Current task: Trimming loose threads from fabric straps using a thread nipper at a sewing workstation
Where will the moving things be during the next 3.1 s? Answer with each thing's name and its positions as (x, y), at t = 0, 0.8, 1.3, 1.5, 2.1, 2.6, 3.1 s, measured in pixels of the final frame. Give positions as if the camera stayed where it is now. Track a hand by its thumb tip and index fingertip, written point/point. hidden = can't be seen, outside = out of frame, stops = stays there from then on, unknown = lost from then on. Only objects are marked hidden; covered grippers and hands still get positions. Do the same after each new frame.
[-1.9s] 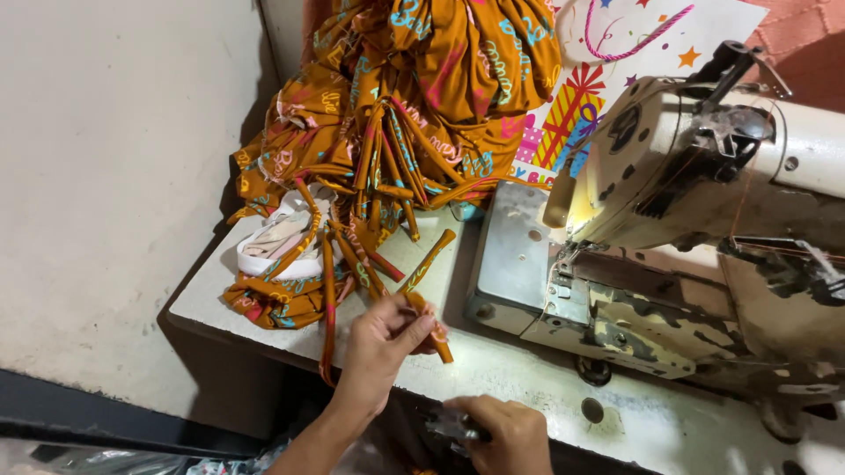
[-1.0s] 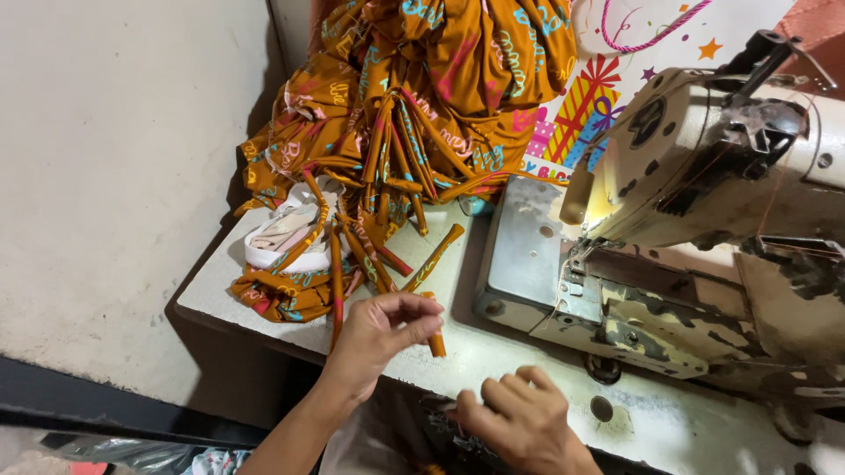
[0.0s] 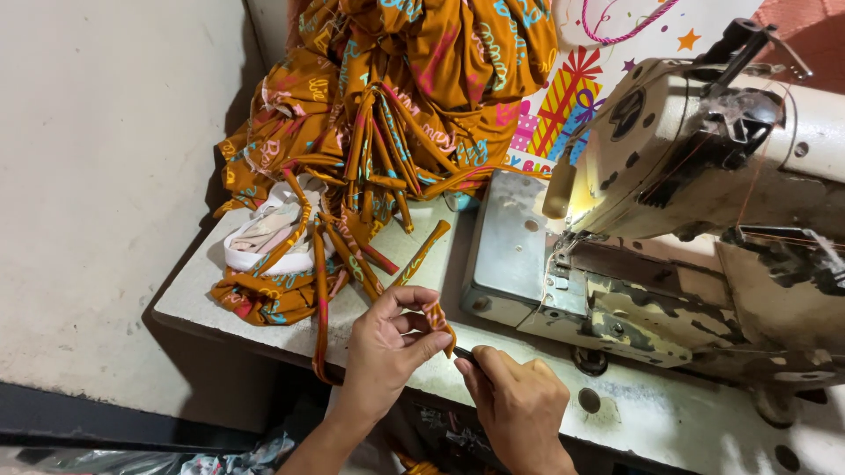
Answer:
left hand: (450, 336)/(433, 298) (458, 346)/(437, 305) (442, 345)/(427, 308) (450, 350)/(432, 313) (448, 340)/(420, 303) (454, 336)/(441, 321) (442, 344)/(422, 305)
right hand: (459, 358)/(478, 368) (454, 352)/(475, 368) (456, 361)/(475, 369) (455, 360)/(474, 369) (457, 363)/(471, 338) (462, 363)/(480, 334) (465, 373)/(482, 341)

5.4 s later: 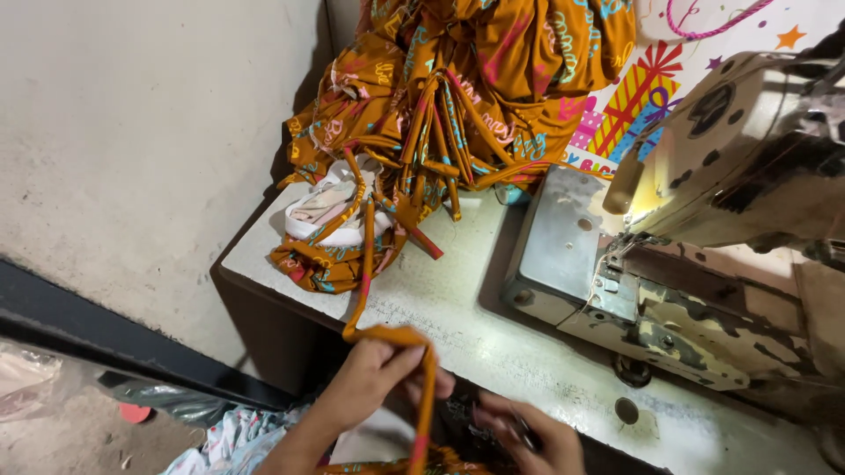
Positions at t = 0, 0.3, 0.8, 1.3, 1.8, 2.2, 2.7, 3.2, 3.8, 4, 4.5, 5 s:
black thread nipper: (520, 429) (505, 355) (545, 412) (539, 394) (534, 376) (541, 309) (558, 316) (537, 346) (522, 342) (522, 343) (528, 342) (519, 341)
orange printed fabric strap: (376, 334) (420, 262) (405, 304) (319, 233) (437, 328) (459, 256) (397, 229) stops
left hand: (426, 351)/(434, 366) (445, 269)/(459, 285) (348, 207)/(354, 196) (373, 102)/(399, 105) (392, 304)/(404, 308) (442, 224)/(449, 223) (486, 305)/(489, 294) (499, 306)/(503, 295) (508, 321)/(501, 307) (516, 332)/(504, 315) (494, 307)/(494, 301) (501, 320)/(496, 309)
right hand: (494, 422)/(482, 403) (475, 353)/(452, 331) (517, 400)/(498, 403) (428, 431)/(418, 422) (497, 377)/(497, 375) (518, 305)/(491, 293) (536, 310)/(535, 297) (537, 357)/(544, 335) (525, 349)/(527, 335) (522, 345)/(526, 335) (531, 350)/(535, 336) (522, 348)/(527, 334)

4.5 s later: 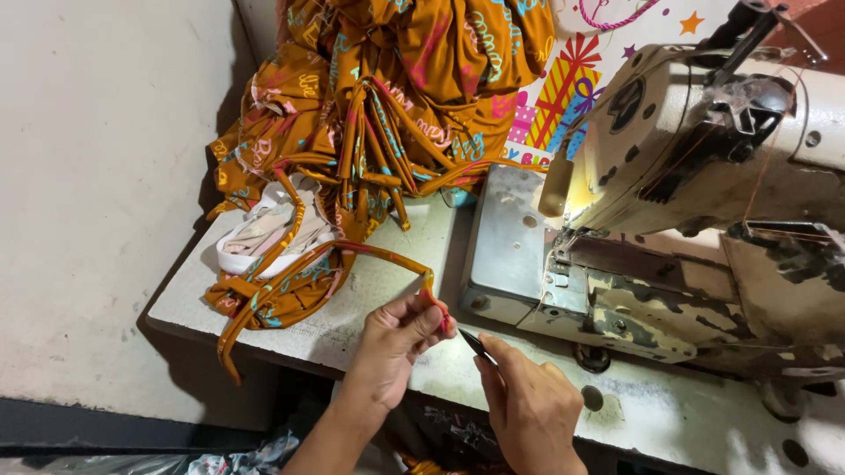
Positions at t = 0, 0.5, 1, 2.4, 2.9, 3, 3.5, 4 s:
black thread nipper: (478, 347) (468, 347) (477, 356) (533, 395) (554, 394) (558, 394) (572, 394) (565, 399)
orange printed fabric strap: (338, 244) (338, 244) (334, 245) (341, 248) outside outside hidden hidden
left hand: (442, 315)/(442, 308) (450, 327)/(446, 315) (465, 343)/(459, 330) (417, 311)/(439, 292) (127, 452)/(154, 454) outside/(194, 464) (340, 228)/(351, 231) (378, 174)/(386, 175)
right hand: (481, 354)/(484, 340) (472, 353)/(475, 339) (465, 350)/(476, 330) (507, 382)/(510, 371) unknown

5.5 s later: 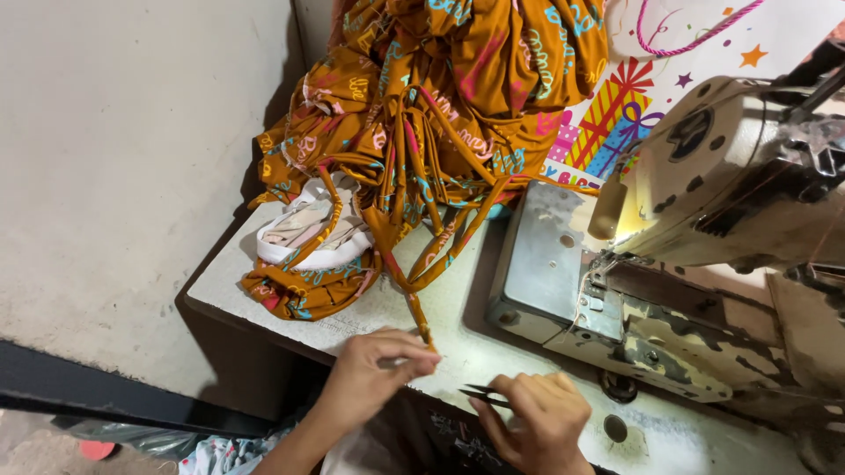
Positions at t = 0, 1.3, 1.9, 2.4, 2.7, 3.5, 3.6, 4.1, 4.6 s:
black thread nipper: (491, 396) (505, 378) (497, 373) (492, 368) (489, 359) (491, 369) stops
orange printed fabric strap: (416, 297) (456, 270) (453, 271) stops
left hand: (434, 367)/(438, 355) (479, 345)/(470, 296) (491, 359)/(474, 309) (479, 346)/(475, 336) (475, 338)/(469, 331) (474, 347)/(472, 343) (473, 349)/(468, 341) (475, 354)/(469, 346) (479, 362)/(466, 340)
right hand: (467, 394)/(489, 394) (507, 383)/(512, 383) (492, 375)/(504, 377) (492, 373)/(500, 374) (488, 365)/(498, 366) (491, 373)/(502, 377) (490, 373)/(501, 377) (485, 373)/(497, 375) (484, 372)/(492, 373)

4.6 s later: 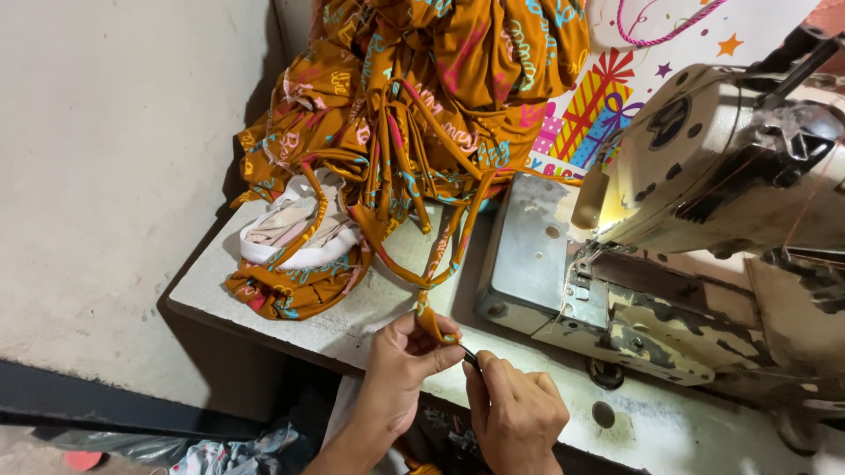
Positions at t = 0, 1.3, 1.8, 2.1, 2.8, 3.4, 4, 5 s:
black thread nipper: (471, 360) (464, 358) (458, 360) (458, 361) (461, 358) (490, 368) (538, 421) hidden
orange printed fabric strap: (433, 264) (433, 265) (434, 264) (433, 266) (432, 266) (425, 272) (474, 335) hidden
left hand: (465, 352)/(452, 332) (460, 344)/(456, 334) (429, 328)/(427, 326) (439, 336)/(438, 338) (454, 343)/(444, 308) (454, 354)/(423, 285) (420, 237)/(441, 220) (82, 405)/(110, 398)
right hand: (469, 362)/(478, 362) (460, 359)/(472, 366) (461, 368)/(473, 373) (458, 365)/(471, 369) (459, 361)/(469, 362) (447, 374)/(466, 334) (536, 422)/(525, 390) unknown

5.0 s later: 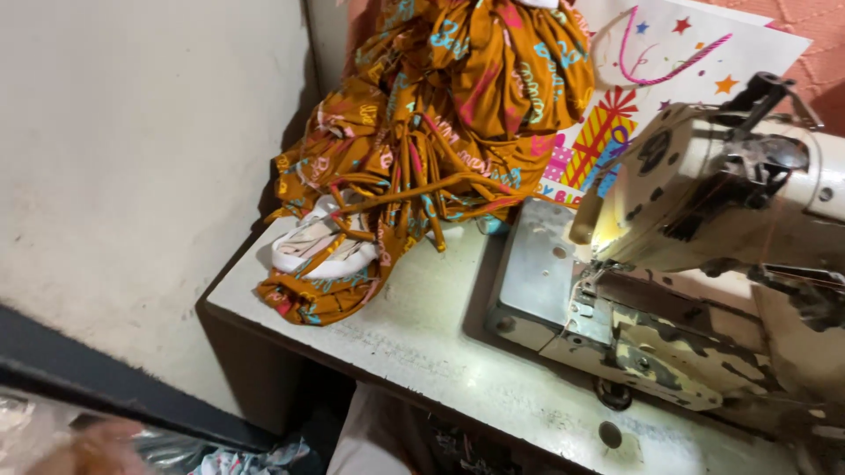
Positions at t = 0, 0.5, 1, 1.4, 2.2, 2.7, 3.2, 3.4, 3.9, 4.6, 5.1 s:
black thread nipper: hidden hidden (532, 451) (491, 402) (498, 385) (479, 387) (505, 395) (456, 434) (514, 393) (501, 386) (495, 381)
orange printed fabric strap: (429, 189) (415, 190) (452, 235) (468, 264) (453, 258) (459, 263) (455, 263) (455, 251) (449, 254) (468, 256) (461, 257)
left hand: (127, 394)/(150, 391) (346, 233)/(360, 231) (419, 305)/(414, 291) (468, 366)/(452, 333) (465, 343)/(452, 333) (475, 357)/(464, 345) (479, 356)/(465, 345) (454, 329)/(440, 320) (476, 345)/(466, 312) (474, 333)/(460, 312) (484, 357)/(467, 330)

